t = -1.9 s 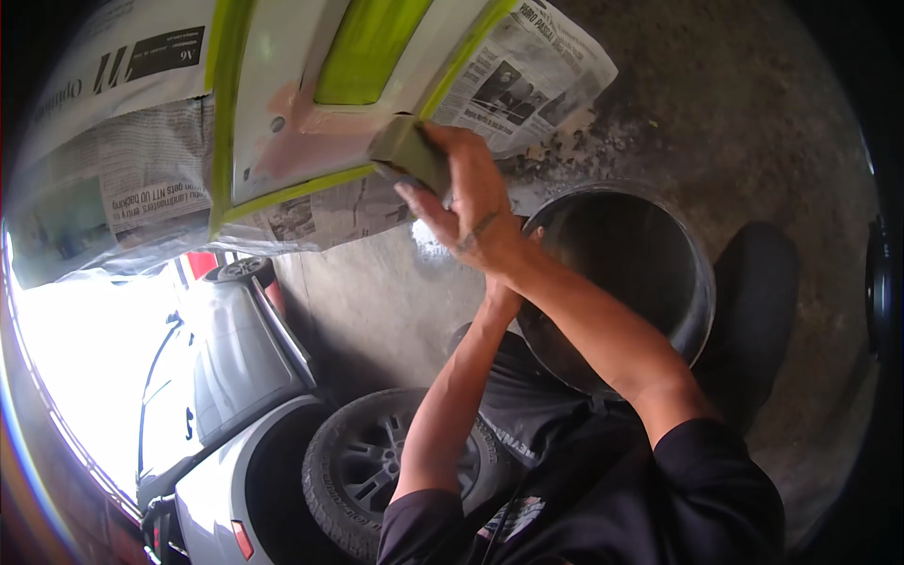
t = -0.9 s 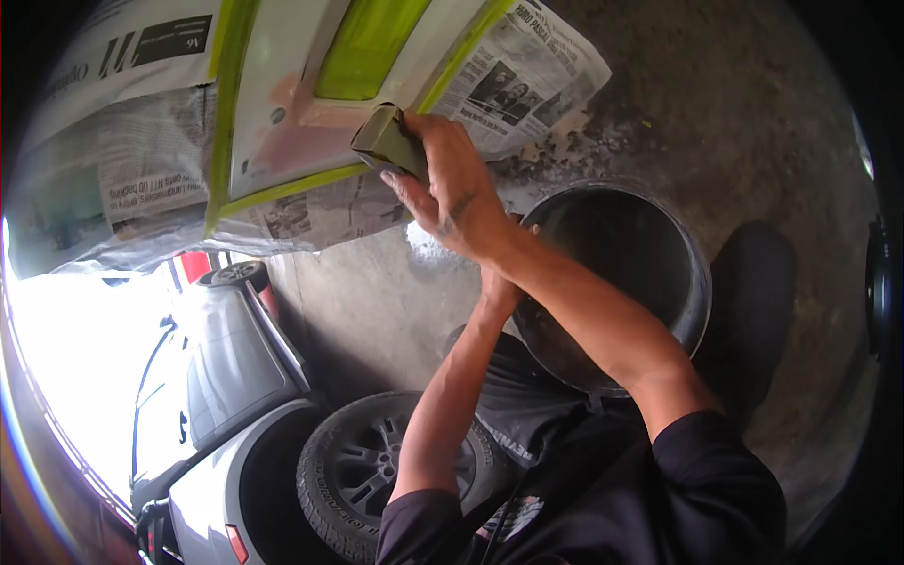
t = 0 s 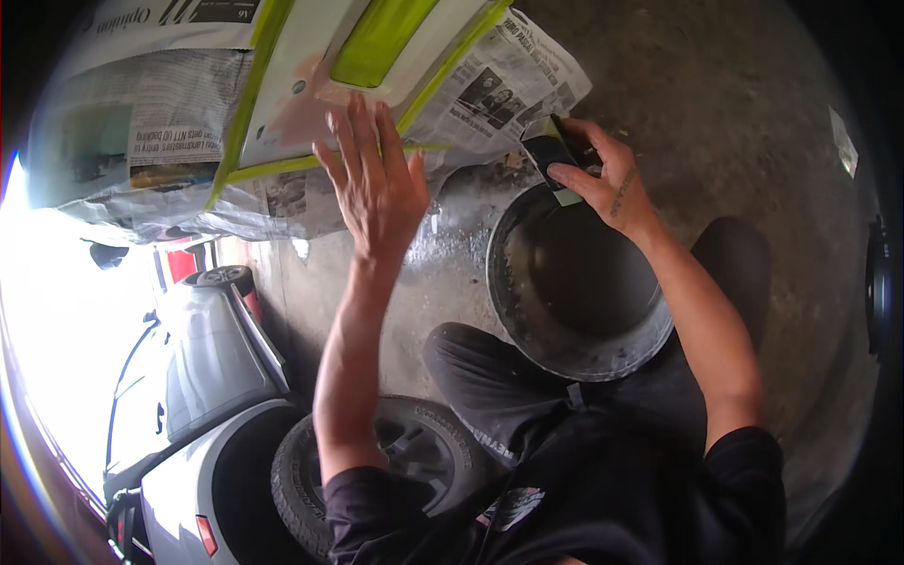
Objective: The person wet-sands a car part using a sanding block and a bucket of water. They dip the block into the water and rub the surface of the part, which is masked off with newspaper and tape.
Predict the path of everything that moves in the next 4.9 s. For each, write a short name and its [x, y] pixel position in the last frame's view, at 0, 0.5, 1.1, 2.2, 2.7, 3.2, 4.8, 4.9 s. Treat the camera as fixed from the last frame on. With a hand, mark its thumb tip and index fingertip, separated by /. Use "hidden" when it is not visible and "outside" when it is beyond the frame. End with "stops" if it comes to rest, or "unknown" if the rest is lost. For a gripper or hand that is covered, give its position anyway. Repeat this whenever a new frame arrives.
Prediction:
sanding block with sandpaper: [555, 153] [556, 147] [550, 151] [549, 150] [551, 151] [550, 151] [614, 267] [592, 240]
left hand: [417, 154]/[380, 107] [494, 128]/[481, 73] [362, 148]/[346, 90] [302, 128]/[323, 73] [292, 153]/[324, 85] [351, 162]/[376, 98] [532, 198]/[532, 192] [540, 193]/[542, 191]
right hand: [552, 167]/[557, 129] [554, 159]/[561, 122] [550, 162]/[552, 123] [549, 163]/[553, 124] [549, 164]/[550, 122] [552, 164]/[551, 123] [606, 269]/[610, 236] [602, 264]/[590, 214]

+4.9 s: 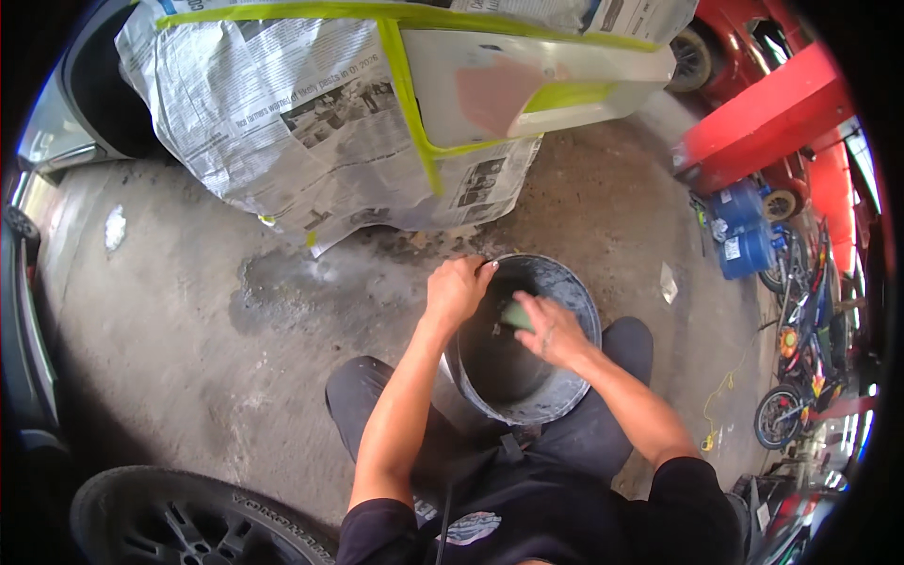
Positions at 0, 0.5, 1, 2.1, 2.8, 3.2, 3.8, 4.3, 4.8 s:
sanding block with sandpaper: [517, 315] [519, 97] [510, 99] [505, 104] [484, 111] [485, 110] [474, 96] [481, 97] [490, 119]
right hand: [521, 335]/[522, 294] [541, 125]/[514, 87] [525, 119]/[496, 88] [527, 119]/[488, 91] [510, 127]/[464, 107] [508, 129]/[464, 111] [501, 123]/[463, 98] [503, 118]/[462, 96] [509, 135]/[478, 117]

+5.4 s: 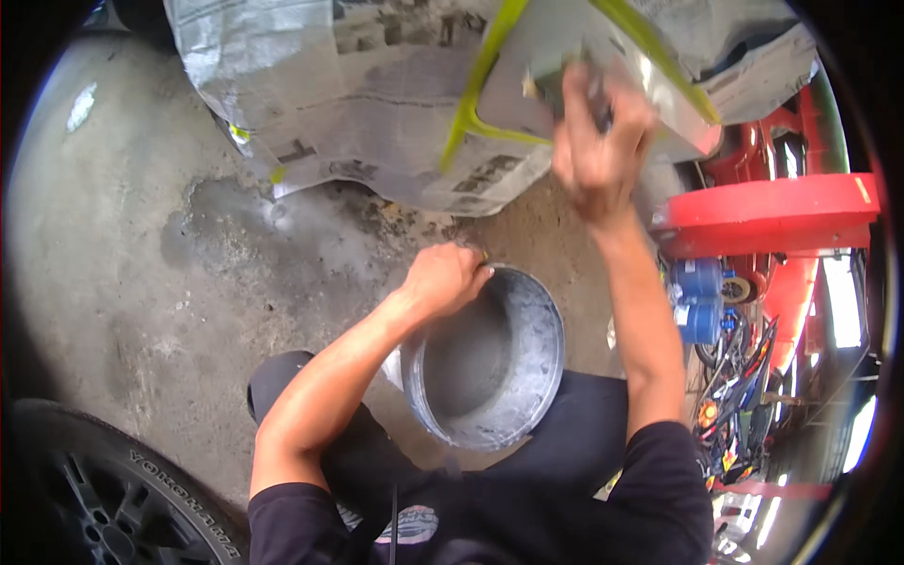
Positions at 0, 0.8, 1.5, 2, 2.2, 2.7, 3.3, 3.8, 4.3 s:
sanding block with sandpaper: [564, 85] [556, 130] [549, 110] [550, 119] [555, 89] [553, 122] [564, 84] [575, 106] [580, 93]
right hand: [568, 118]/[559, 74] [564, 145]/[547, 108] [558, 129]/[541, 95] [548, 140]/[532, 107] [563, 114]/[545, 72] [554, 146]/[546, 113] [566, 105]/[561, 66] [574, 130]/[568, 91] [579, 122]/[580, 85]

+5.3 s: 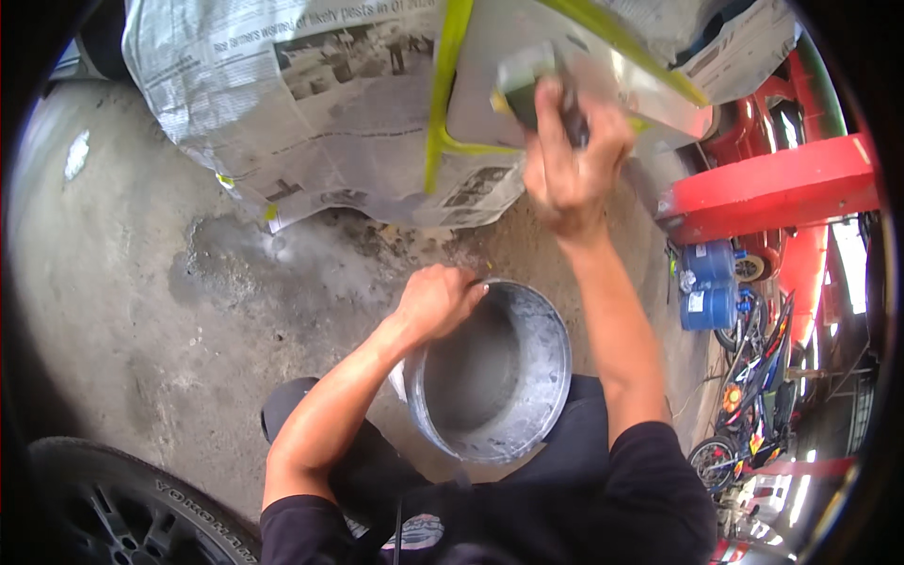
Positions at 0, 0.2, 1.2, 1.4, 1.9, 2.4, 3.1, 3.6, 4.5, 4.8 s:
sanding block with sandpaper: [537, 90] [529, 62] [536, 80] [534, 140] [532, 82] [527, 140] [532, 131] [524, 79] [518, 59] [520, 78]
right hand: [543, 129]/[532, 94] [543, 106]/[523, 66] [541, 111]/[526, 74] [546, 156]/[528, 126] [550, 128]/[528, 89] [535, 153]/[510, 122] [536, 143]/[514, 107] [539, 108]/[514, 64] [532, 93]/[502, 50] [542, 119]/[511, 74]

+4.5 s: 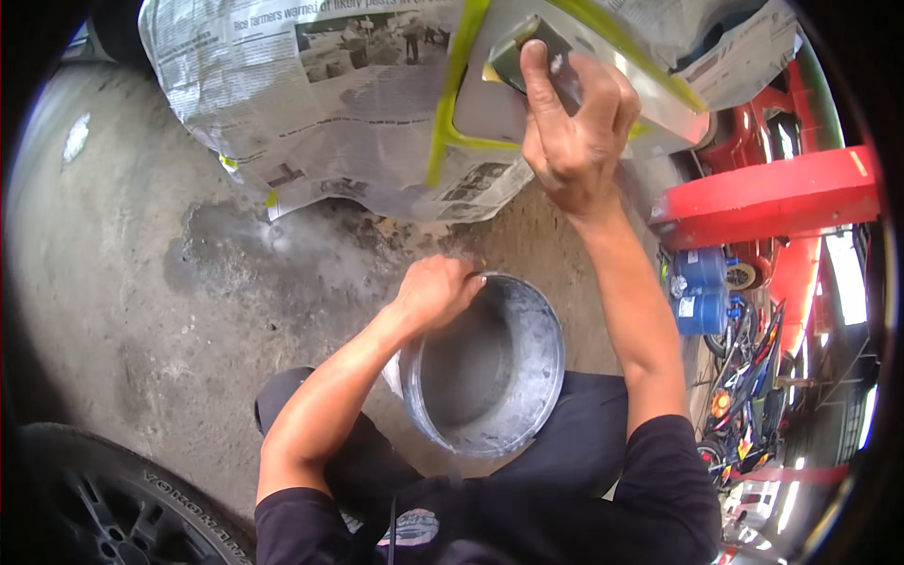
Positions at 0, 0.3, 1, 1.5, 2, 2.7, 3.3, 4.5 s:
sanding block with sandpaper: [531, 62] [532, 80] [532, 71] [531, 138] [535, 59] [546, 70] [516, 132] [537, 81]
right hand: [542, 96]/[518, 53] [550, 122]/[525, 76] [547, 122]/[522, 76] [548, 152]/[524, 119] [548, 108]/[527, 64] [552, 101]/[533, 56] [532, 154]/[497, 124] [555, 124]/[522, 78]

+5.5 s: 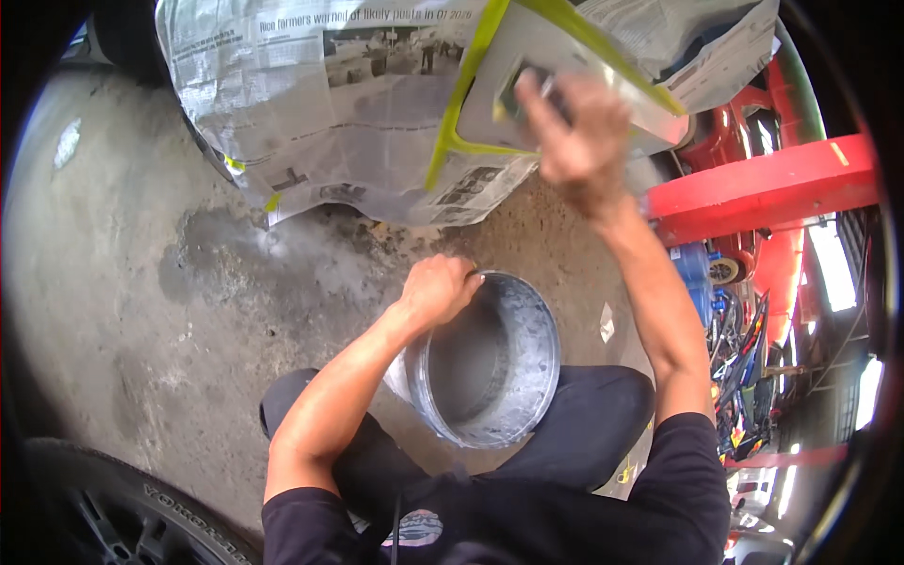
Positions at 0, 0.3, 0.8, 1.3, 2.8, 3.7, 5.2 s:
sanding block with sandpaper: [531, 97] [516, 132] [507, 233] [481, 341] [441, 343] hidden [519, 237]
left hand: [479, 280]/[464, 280] [481, 279]/[466, 278] [479, 278]/[467, 277] [584, 162]/[571, 87] [538, 58]/[426, 26] [561, 146]/[499, 110] [401, 308]/[380, 290]
right hand: [538, 121]/[511, 86] [526, 153]/[506, 121] [519, 259]/[510, 216] [492, 359]/[471, 331] [455, 352]/[441, 340] [445, 349]/[430, 335] [537, 239]/[517, 230]

